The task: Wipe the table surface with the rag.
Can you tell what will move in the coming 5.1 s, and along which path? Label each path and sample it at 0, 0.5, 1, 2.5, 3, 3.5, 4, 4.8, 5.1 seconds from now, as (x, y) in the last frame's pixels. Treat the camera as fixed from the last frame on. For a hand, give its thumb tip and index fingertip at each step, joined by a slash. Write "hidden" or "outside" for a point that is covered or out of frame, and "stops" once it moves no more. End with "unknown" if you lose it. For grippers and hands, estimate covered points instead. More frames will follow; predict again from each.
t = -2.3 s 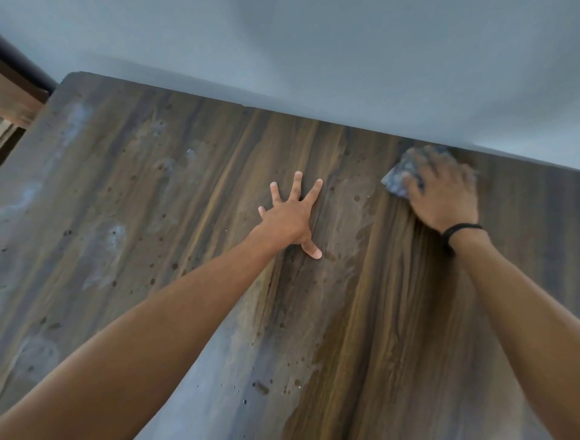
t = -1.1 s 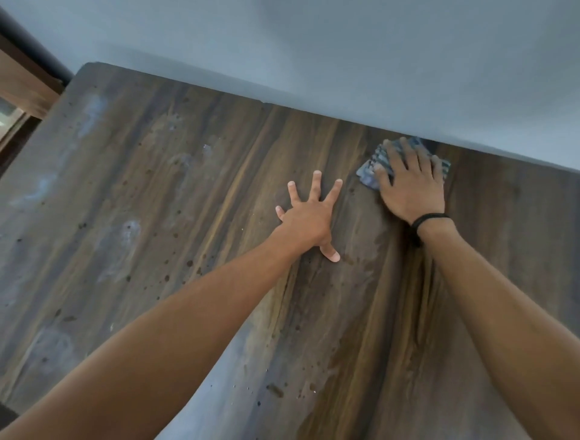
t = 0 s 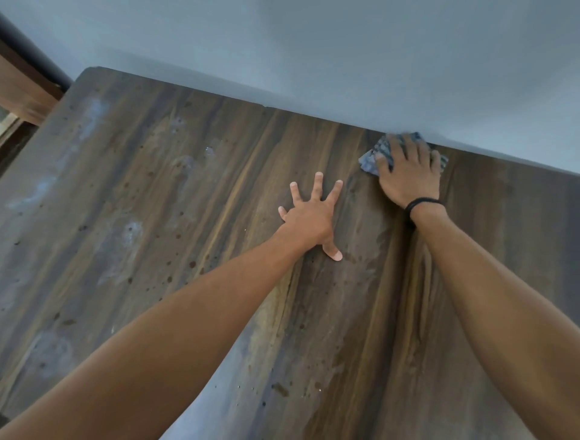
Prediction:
blue-grey patterned rag: (402, 155) (387, 220) (361, 245) (341, 348) (328, 390) outside outside (304, 409) (300, 379)
left hand: (337, 261)/(337, 182) (334, 259)/(331, 182) (296, 265)/(304, 187) (256, 354)/(266, 263) (256, 356)/(263, 266) (247, 386)/(253, 289) (248, 385)/(253, 289) (220, 326)/(226, 244) (220, 327)/(228, 243)
right hand: (385, 158)/(394, 138) (376, 224)/(381, 198) (343, 255)/(351, 225) (319, 356)/(335, 323) (304, 397)/(321, 363) outside/(328, 417) outside (279, 415)/(297, 378) (276, 384)/(294, 351)

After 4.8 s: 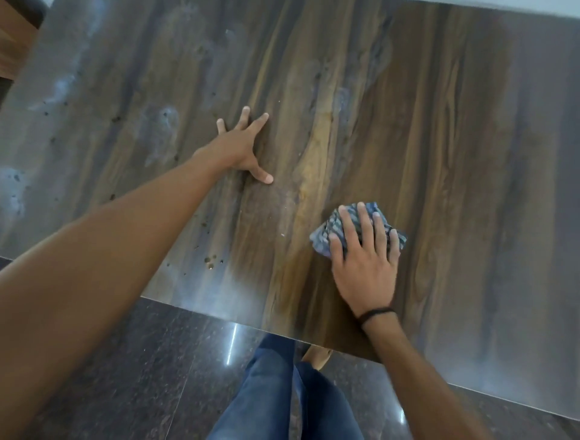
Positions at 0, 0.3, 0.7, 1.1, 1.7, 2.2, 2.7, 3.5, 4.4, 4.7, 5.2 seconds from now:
blue-grey patterned rag: (357, 231) (350, 211) (314, 215) (362, 146) (330, 125) (353, 87) (386, 54) (380, 17) (332, 29) (336, 23) (348, 12)
left hand: (269, 187)/(264, 116) (269, 187)/(265, 116) (271, 182)/(268, 107) (270, 143)/(269, 77) (283, 102)/(278, 30) (280, 99)/(284, 34) (280, 100)/(284, 28) stops
right hand: (337, 238)/(347, 211) (329, 218)/(341, 193) (299, 227)/(294, 199) (342, 149)/(354, 126) (314, 131)/(321, 108) (336, 94)/(345, 73) (367, 59)/(378, 40) (362, 20)/(373, 3) (317, 35)/(319, 15) (323, 26)/(329, 7) (330, 15)/outside

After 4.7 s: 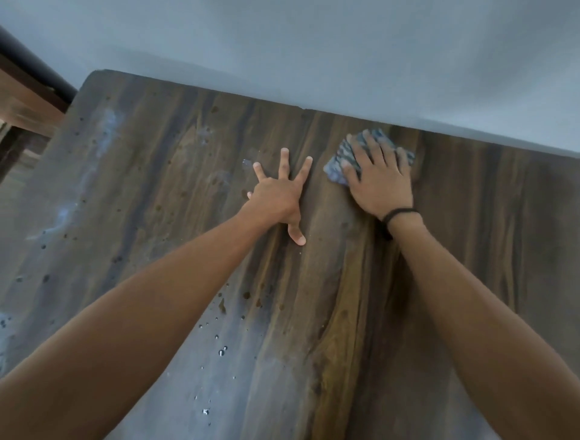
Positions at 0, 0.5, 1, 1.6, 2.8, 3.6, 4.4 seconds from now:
blue-grey patterned rag: (366, 158) (380, 145) (385, 167) (372, 179) (373, 138) (336, 202) (351, 208)
left hand: (301, 246)/(309, 160) (300, 245)/(307, 159) (300, 245)/(307, 159) (301, 245)/(307, 159) (287, 212)/(287, 137) stops
right hand: (351, 162)/(358, 138) (360, 150)/(371, 129) (366, 167)/(381, 146) (354, 185)/(363, 159) (349, 140)/(360, 118) (322, 207)/(327, 179) (332, 212)/(340, 184)

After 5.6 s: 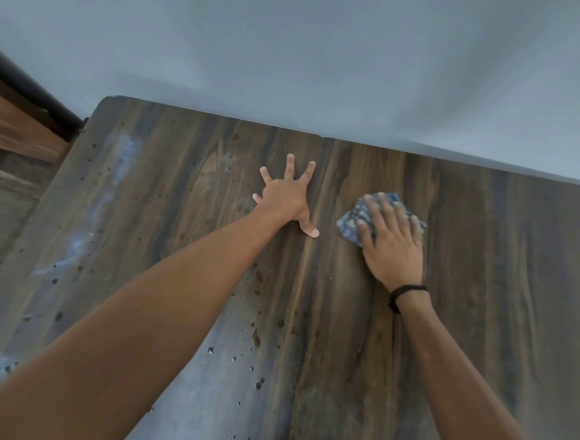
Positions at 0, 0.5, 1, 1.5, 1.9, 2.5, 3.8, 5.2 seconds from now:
blue-grey patterned rag: (379, 220) (363, 252) (359, 274) (373, 273) (382, 309) (384, 282) (343, 362) (302, 431)
left hand: (316, 238)/(310, 164) (316, 238)/(311, 164) (316, 238)/(312, 165) (317, 243)/(310, 178) (301, 296)/(304, 216) (300, 298)/(306, 216) (301, 297)/(303, 221) (249, 396)/(248, 302)
right hand: (365, 223)/(371, 198) (348, 258)/(355, 230) (343, 281)/(351, 251) (356, 278)/(368, 251) (364, 313)/(372, 280) (362, 286)/(372, 257) (328, 373)/(329, 333) outside/(283, 401)

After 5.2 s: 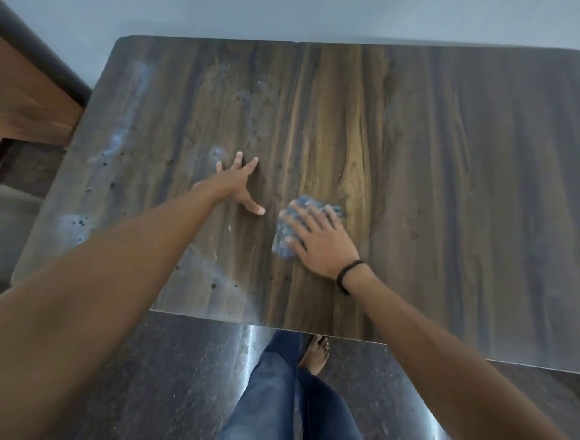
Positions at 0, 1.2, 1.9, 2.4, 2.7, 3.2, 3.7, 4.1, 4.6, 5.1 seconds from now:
blue-grey patterned rag: (304, 226) (319, 288) (294, 275) (256, 253) (282, 213) (260, 220) (277, 196) (292, 158) (288, 173) (307, 122)
left hand: (263, 216)/(255, 158) (254, 248)/(242, 192) (239, 234)/(226, 184) (223, 227)/(206, 182) (222, 226)/(206, 182) (222, 227)/(206, 182) (221, 225)/(205, 182) (235, 204)/(221, 149) (243, 190)/(236, 132) (244, 182)/(235, 128)
right hand: (292, 236)/(288, 212) (309, 300)/(299, 273) (286, 285)/(280, 258) (243, 266)/(237, 240) (268, 223)/(267, 200) (249, 233)/(243, 209) (268, 206)/(261, 186) (278, 165)/(281, 145) (278, 184)/(272, 165) (293, 128)/(297, 110)

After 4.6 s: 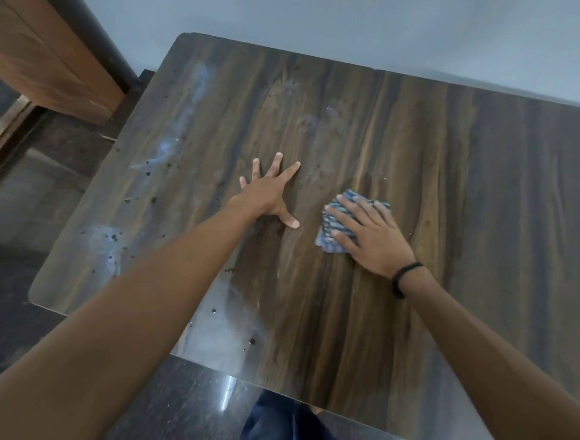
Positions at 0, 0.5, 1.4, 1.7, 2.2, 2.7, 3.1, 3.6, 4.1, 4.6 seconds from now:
blue-grey patterned rag: (350, 221) (377, 164) (378, 157) (361, 148) (382, 124) (372, 118) (374, 113) (391, 89) (352, 92) (356, 106)
left hand: (295, 230)/(296, 162) (297, 221)/(294, 156) (313, 194)/(312, 131) (313, 195)/(312, 131) (313, 193)/(310, 125) (322, 172)/(316, 110) (322, 173)/(318, 109) (322, 171)/(317, 108) (322, 173)/(317, 110) (300, 148)/(291, 89)
right hand: (338, 232)/(332, 208) (361, 168)/(367, 148) (366, 161)/(366, 140) (348, 154)/(348, 133) (371, 127)/(375, 109) (359, 122)/(362, 103) (363, 117)/(363, 98) (378, 91)/(383, 76) (341, 93)/(344, 76) (344, 108)/(345, 91)

